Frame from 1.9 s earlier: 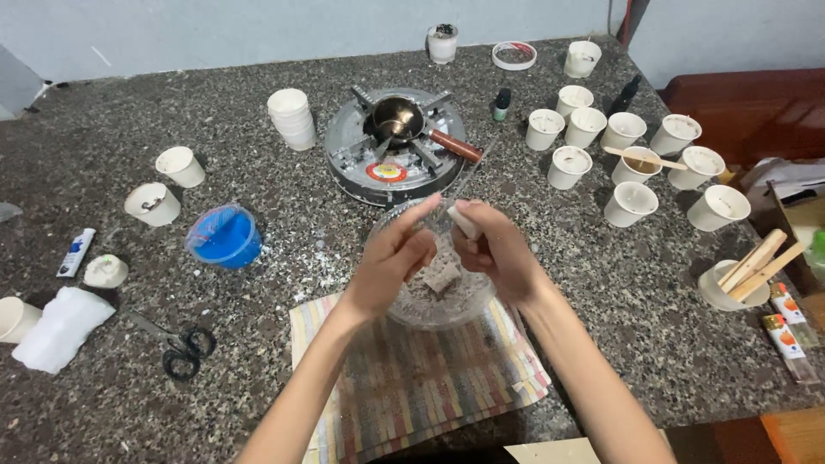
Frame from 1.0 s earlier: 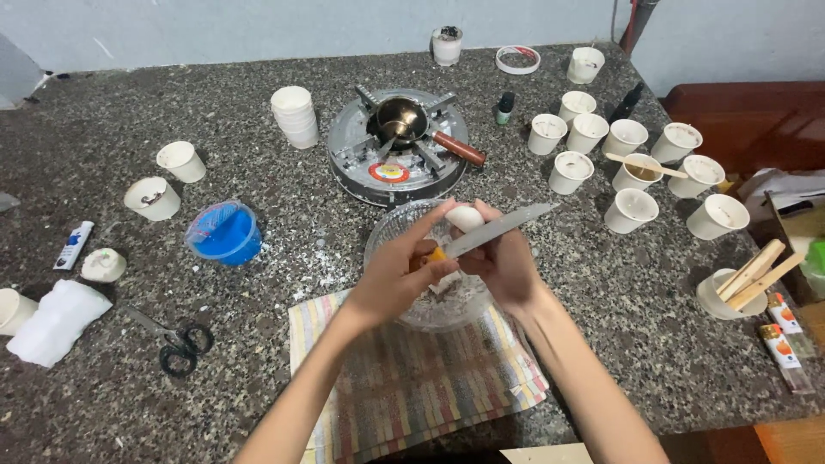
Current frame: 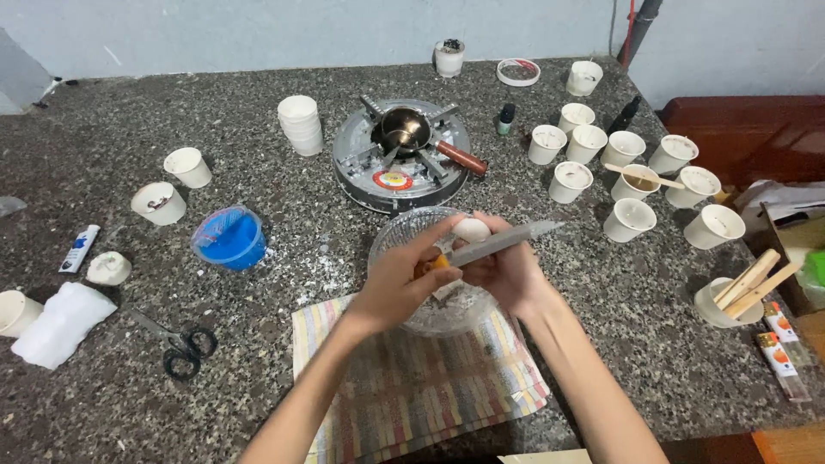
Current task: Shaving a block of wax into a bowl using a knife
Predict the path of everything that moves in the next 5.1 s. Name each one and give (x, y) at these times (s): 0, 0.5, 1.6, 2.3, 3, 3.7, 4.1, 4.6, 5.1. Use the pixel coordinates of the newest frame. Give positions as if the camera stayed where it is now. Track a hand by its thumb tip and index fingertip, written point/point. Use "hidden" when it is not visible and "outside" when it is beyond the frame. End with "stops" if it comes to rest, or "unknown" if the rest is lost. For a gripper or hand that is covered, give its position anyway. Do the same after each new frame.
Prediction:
knife with orange handle: (482, 249) (461, 218) (479, 235) (474, 222) (475, 226) (485, 242) (476, 230) (459, 214) (451, 204)
left hand: (456, 270)/(457, 216) (443, 248)/(445, 215) (458, 264)/(458, 217) (451, 253)/(452, 219) (452, 259)/(456, 220) (460, 273)/(454, 212) (461, 258)/(457, 217) (448, 243)/(452, 218) (437, 237)/(441, 219)
right hand: (480, 216)/(459, 231) (469, 229)/(451, 249) (482, 217)/(467, 248) (488, 219)/(458, 245) (495, 209)/(458, 222) (489, 210)/(456, 225) (482, 216)/(469, 249) (480, 218)/(459, 242) (477, 210)/(444, 226)

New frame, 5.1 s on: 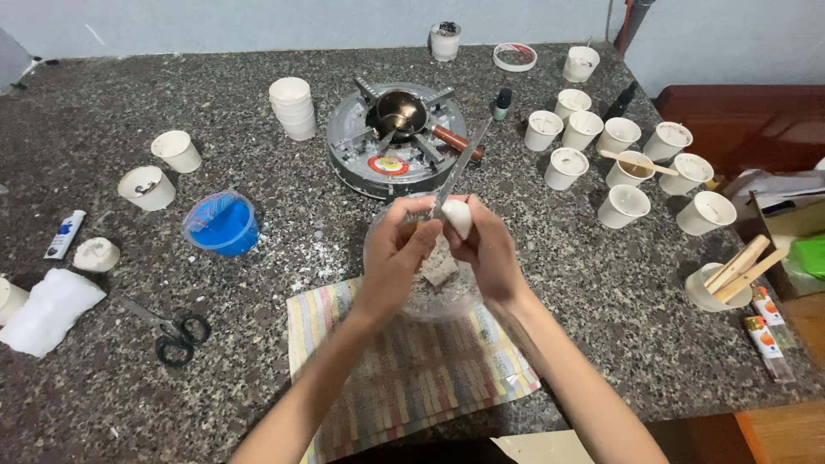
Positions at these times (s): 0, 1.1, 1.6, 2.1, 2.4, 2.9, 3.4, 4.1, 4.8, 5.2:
knife with orange handle: (449, 188) (474, 221) (466, 205) (480, 226) (475, 222) (466, 213) (457, 201) (463, 217) stops
left hand: (434, 222)/(438, 204) (452, 246)/(450, 191) (444, 235)/(443, 201) (458, 250)/(454, 192) (455, 247)/(453, 195) (449, 238)/(443, 206) (444, 230)/(441, 206) (448, 244)/(446, 194) stops
right hand: (474, 195)/(441, 211) (481, 192)/(457, 226) (469, 208)/(467, 237) (477, 189)/(459, 229) (474, 200)/(463, 237) (459, 224)/(468, 244) (460, 205)/(441, 242) (448, 214)/(454, 217) (456, 233)/(447, 239) (448, 228)/(447, 221)

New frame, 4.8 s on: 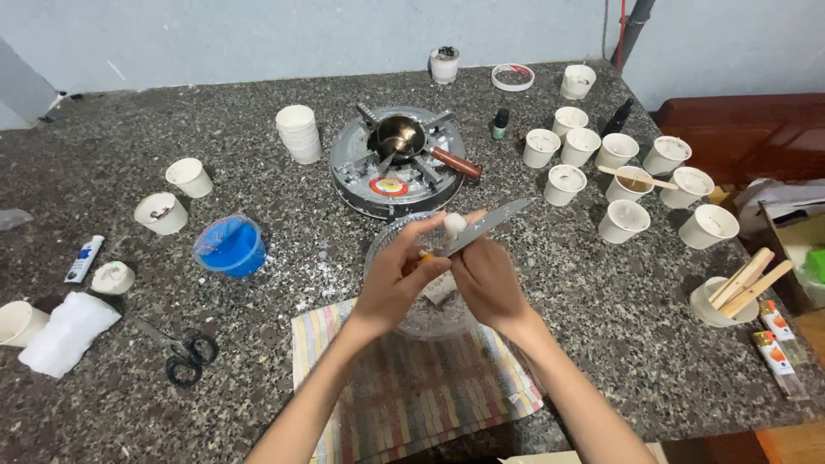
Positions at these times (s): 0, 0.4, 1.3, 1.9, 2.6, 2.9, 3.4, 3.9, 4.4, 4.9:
knife with orange handle: (469, 233) (466, 235) (451, 223) (454, 227) (447, 221) (447, 219) (453, 222) (453, 222) (446, 217) (445, 217)
small white wax piece: (455, 224) (455, 225) (444, 238) (447, 233) (448, 242) (448, 243) (455, 235) (456, 234) (450, 241) (448, 240)
left hand: (446, 263)/(443, 217) (441, 262)/(442, 219) (434, 249)/(440, 222) (438, 253)/(444, 220) (433, 246)/(438, 232) (434, 243)/(436, 233) (438, 249)/(450, 223) (437, 250)/(447, 222) (428, 246)/(438, 234) (429, 242)/(438, 231)
right hand: (455, 251)/(448, 257) (447, 247)/(446, 240) (434, 253)/(450, 247) (443, 252)/(452, 248) (436, 249)/(440, 247) (434, 250)/(445, 250) (444, 250)/(435, 225) (444, 253)/(441, 235) (443, 263)/(437, 246) (436, 261)/(439, 247)

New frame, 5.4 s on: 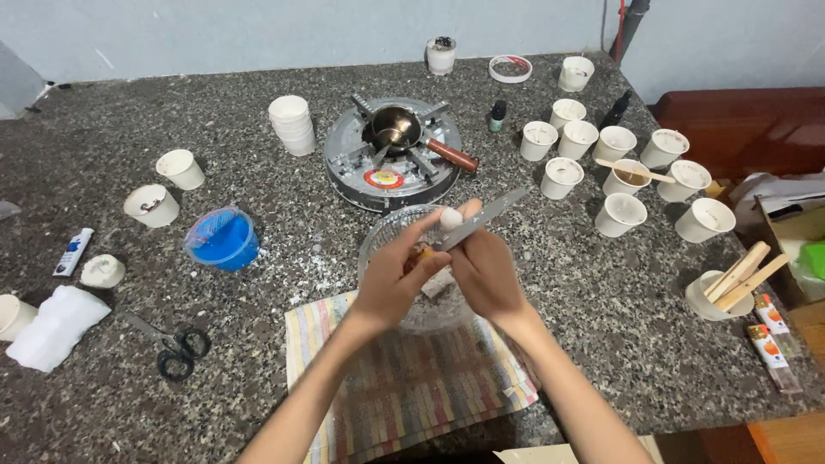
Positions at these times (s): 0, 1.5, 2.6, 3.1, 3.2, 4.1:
knife with orange handle: (464, 231) (444, 211) (449, 216) (457, 227) (456, 225) (463, 228)
small white wax piece: (451, 219) (443, 235) (448, 232) (446, 224) stops
left hand: (448, 258)/(442, 214) (428, 236)/(433, 226) (435, 242)/(441, 216) (439, 251)/(440, 210) (438, 248)/(439, 211) (446, 250)/(443, 207)
right hand: (444, 250)/(450, 263) (432, 250)/(450, 237) (432, 242)/(431, 228) (432, 245)/(439, 242) (428, 249)/(445, 244) (451, 254)/(445, 238)

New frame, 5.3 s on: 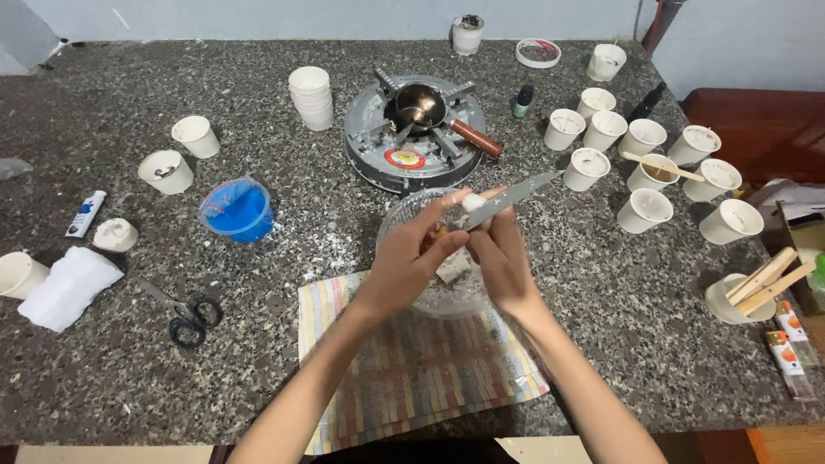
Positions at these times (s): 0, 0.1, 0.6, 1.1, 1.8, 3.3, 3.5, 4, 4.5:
knife with orange handle: (485, 211) (484, 209) (471, 197) (468, 207) (485, 211) (488, 221) (489, 220) (490, 219) (480, 215)
small white wax piece: (473, 204) (470, 205) (467, 225) (484, 213) (475, 200) (476, 204) (474, 205) (470, 211) (466, 217)
left hand: (464, 237)/(465, 194) (465, 233)/(466, 196) (456, 224)/(460, 201) (446, 219)/(468, 192) (466, 232)/(463, 188) (468, 240)/(470, 192) (468, 241)/(470, 195) (465, 239)/(466, 206) (462, 236)/(468, 205)
right hand: (463, 239)/(457, 220) (453, 226)/(456, 211) (460, 235)/(465, 220) (501, 195)/(469, 214) (491, 208)/(472, 228) (481, 210)/(475, 217) (482, 217)/(476, 219) (482, 226)/(472, 229) (477, 228)/(463, 234)

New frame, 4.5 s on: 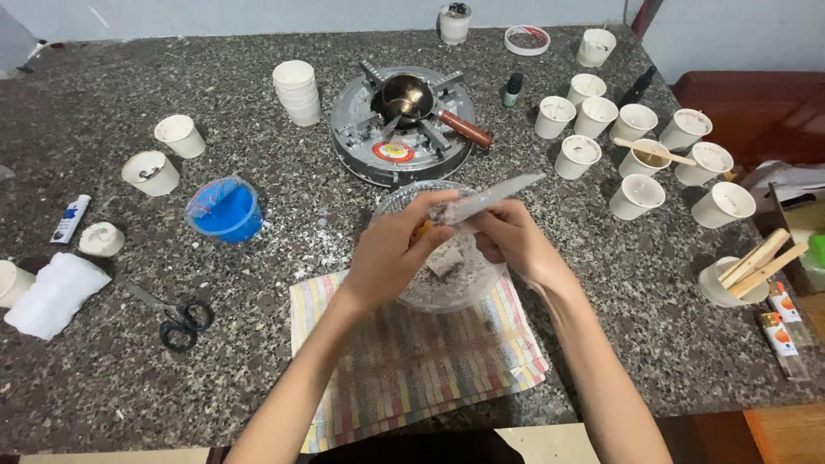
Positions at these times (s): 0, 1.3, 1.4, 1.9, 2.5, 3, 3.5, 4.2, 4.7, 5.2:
knife with orange handle: (469, 206) (472, 209) (464, 201) (475, 209) (479, 214) (478, 215) (481, 216) (472, 202) (484, 217) (474, 202)
left hand: (451, 229)/(456, 197) (453, 229)/(452, 199) (448, 225)/(447, 206) (455, 232)/(456, 193) (455, 232)/(450, 214) (455, 235)/(448, 225) (460, 240)/(458, 197) (453, 230)/(454, 204) (461, 240)/(460, 193) (457, 228)/(449, 218)
right hand: (466, 219)/(453, 226) (471, 203)/(455, 221) (464, 214)/(457, 241) (472, 206)/(454, 217) (467, 215)/(460, 234) (471, 224)/(471, 252) (477, 201)/(467, 215) (465, 216)/(467, 240) (465, 210)/(472, 226) (458, 220)/(468, 240)

